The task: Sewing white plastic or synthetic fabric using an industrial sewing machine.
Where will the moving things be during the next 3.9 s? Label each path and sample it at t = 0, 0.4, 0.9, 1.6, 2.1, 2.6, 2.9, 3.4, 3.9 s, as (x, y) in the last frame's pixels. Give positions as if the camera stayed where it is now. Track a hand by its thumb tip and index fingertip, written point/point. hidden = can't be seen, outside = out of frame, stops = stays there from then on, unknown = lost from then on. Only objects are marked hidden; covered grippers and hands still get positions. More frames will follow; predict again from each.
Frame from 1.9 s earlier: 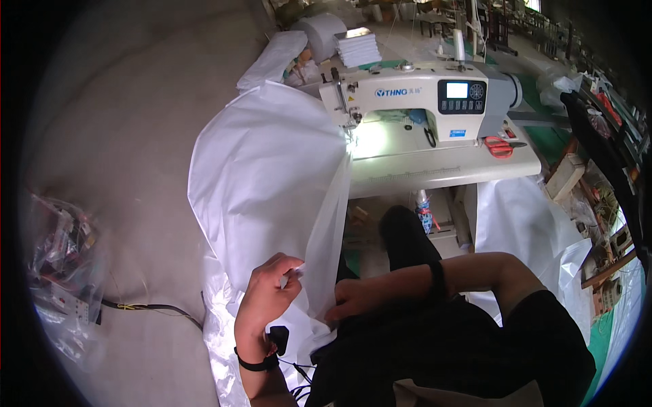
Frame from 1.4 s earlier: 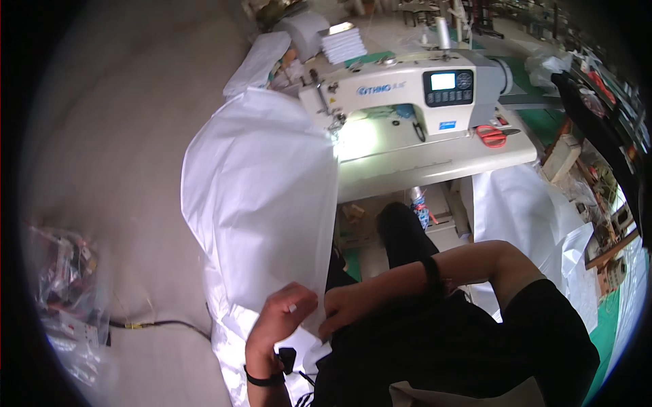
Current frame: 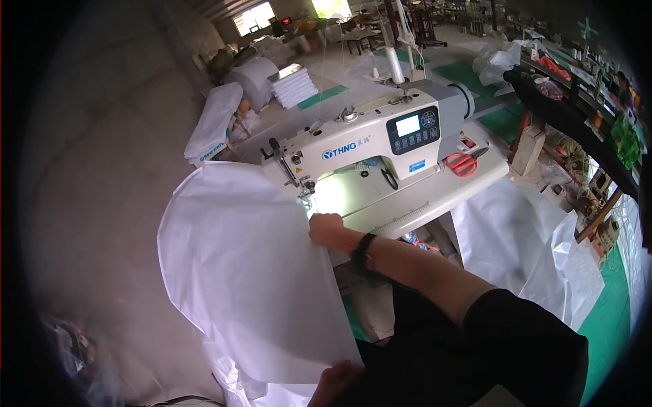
large white plastic sheet with clear liner: (255, 280) (252, 277) (252, 263) (245, 259) (247, 254) (246, 250) (247, 249) (242, 257) (234, 258)
left hand: (360, 368)/(353, 377) (350, 356)/(346, 366) (340, 328)/(338, 331) (344, 291)/(347, 292) (281, 294)/(263, 277) (263, 275)/(246, 253) (259, 266)/(244, 249) (259, 267)/(240, 251) (246, 295)/(228, 290)
right hand: (316, 227)/(318, 227) (324, 252)/(320, 233) (325, 249)/(328, 234) (334, 269)/(331, 242) (330, 266)/(327, 242) (322, 239)/(322, 223) (318, 231)/(319, 230) (316, 231)/(317, 223) (297, 301)/(295, 298)

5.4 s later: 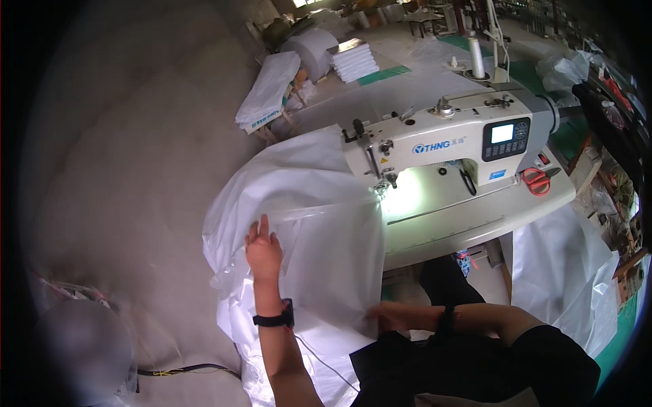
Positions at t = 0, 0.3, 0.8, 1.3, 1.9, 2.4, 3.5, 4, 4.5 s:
large white plastic sheet with clear liner: (301, 254) (303, 252) (298, 256) (281, 266) (311, 261) (302, 258) (304, 245) (306, 248) (328, 263)
left hand: (271, 235)/(265, 218) (299, 223)/(299, 215) (344, 275)/(341, 277) (311, 275)/(315, 257) (223, 360)/(215, 344) (341, 312)/(336, 302) (275, 259)/(278, 248) (273, 243)/(276, 244) (262, 260)/(265, 240)
right hand: (368, 310)/(361, 312) (380, 340)/(379, 345) (361, 227)/(354, 230) (356, 298)/(343, 305) (383, 358)/(389, 359) (373, 289)/(363, 289) (355, 311)/(355, 305) (366, 312)/(368, 303) (415, 287)/(414, 276)

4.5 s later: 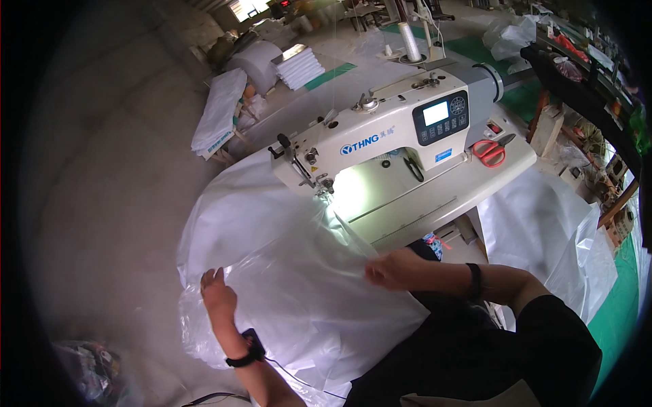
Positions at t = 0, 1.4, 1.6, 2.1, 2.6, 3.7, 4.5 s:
large white plastic sheet with clear liner: (285, 280) (279, 269) (279, 268) (272, 261) (267, 263) (268, 281) (273, 260)
left hand: (227, 288)/(226, 269) (317, 264)/(308, 260) (296, 282)/(278, 273) (285, 256)/(270, 247) (278, 276)/(262, 269) (255, 297)/(251, 293) (236, 281)/(231, 276)
right hand: (374, 287)/(372, 276) (350, 240)/(346, 224) (344, 248)/(338, 225) (340, 235)/(336, 216) (368, 321)/(368, 319) (349, 332)/(341, 335) (367, 328)/(367, 332)

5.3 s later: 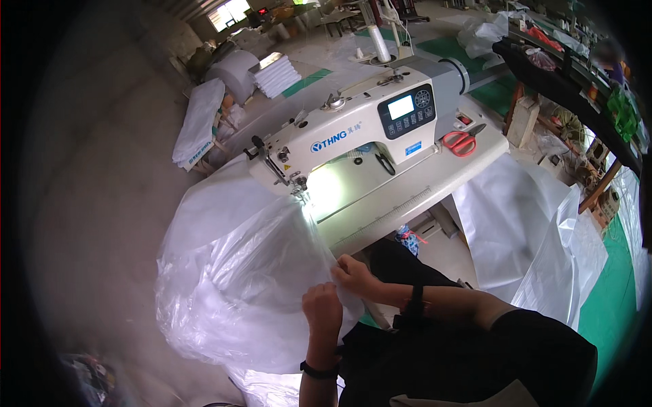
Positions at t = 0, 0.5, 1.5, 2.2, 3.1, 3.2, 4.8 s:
large white plastic sheet with clear liner: (250, 273) (251, 268) (240, 259) (251, 285) (249, 299) (247, 295) (260, 262)
left hand: (332, 291)/(332, 292) (287, 296)/(275, 291) (236, 262)/(229, 258) (321, 335)/(310, 330) (187, 378)/(170, 370) (208, 372)/(190, 363) (242, 278)/(235, 272)
right hand: (332, 270)/(337, 268) (344, 272)/(335, 249) (319, 242)/(326, 243) (348, 312)/(349, 306) (382, 266)/(397, 282) (383, 269)/(399, 282) (397, 300)/(390, 291)

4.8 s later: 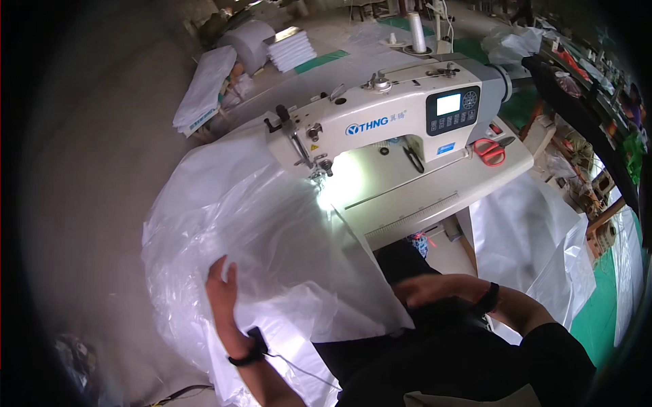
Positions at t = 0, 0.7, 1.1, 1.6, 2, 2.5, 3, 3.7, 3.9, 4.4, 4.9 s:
large white plastic sheet with clear liner: (260, 254) (270, 288) (291, 316) (289, 332) (262, 308) (261, 299) (280, 305) (257, 276) (249, 265) (233, 253) (220, 239)
left hand: (237, 270)/(229, 262) (380, 316)/(376, 317) (406, 333)/(401, 332) (413, 343)/(416, 338) (236, 344)/(243, 340) (222, 391)/(230, 388) (359, 355)/(335, 340) (235, 368)/(213, 360) (220, 346)/(200, 340) (217, 293)/(207, 283) (216, 261)/(207, 251)
right hand: (406, 308)/(396, 296) (382, 311)/(371, 304) (394, 317)/(384, 313) (404, 317)/(401, 319) (419, 306)/(411, 307) (419, 312)/(412, 310) (421, 311)/(409, 295) (384, 308)/(368, 291) (374, 301)/(363, 279) (348, 270)/(341, 246) (334, 228)/(331, 213)

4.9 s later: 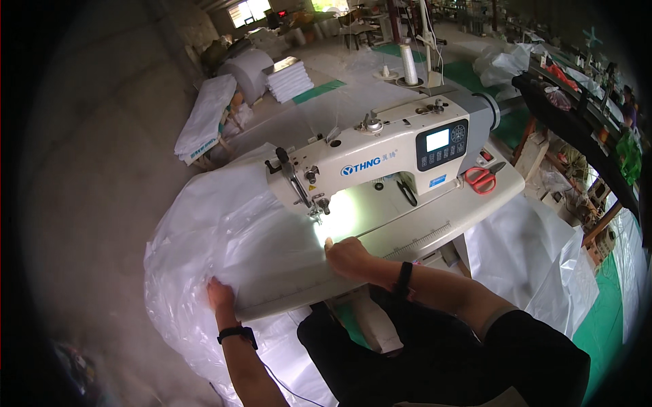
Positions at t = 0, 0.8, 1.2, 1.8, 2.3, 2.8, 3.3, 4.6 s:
large white plastic sheet with clear liner: (226, 265) (227, 258) (222, 255) (222, 257) (220, 261) (218, 262) (218, 260) (245, 276)
left hand: (221, 286)/(212, 275) (307, 260)/(312, 243) (309, 237)/(306, 237) (318, 244)/(317, 240) (303, 236)/(301, 231) (313, 250)/(320, 235) (309, 239)/(315, 226) (280, 238)/(266, 226)
right hand: (336, 257)/(333, 243) (342, 245)/(332, 242) (327, 243)/(330, 243) (329, 239)/(328, 236) (323, 230)/(329, 234) (337, 239)/(330, 234) (335, 234)/(332, 230) (411, 324)/(403, 324)

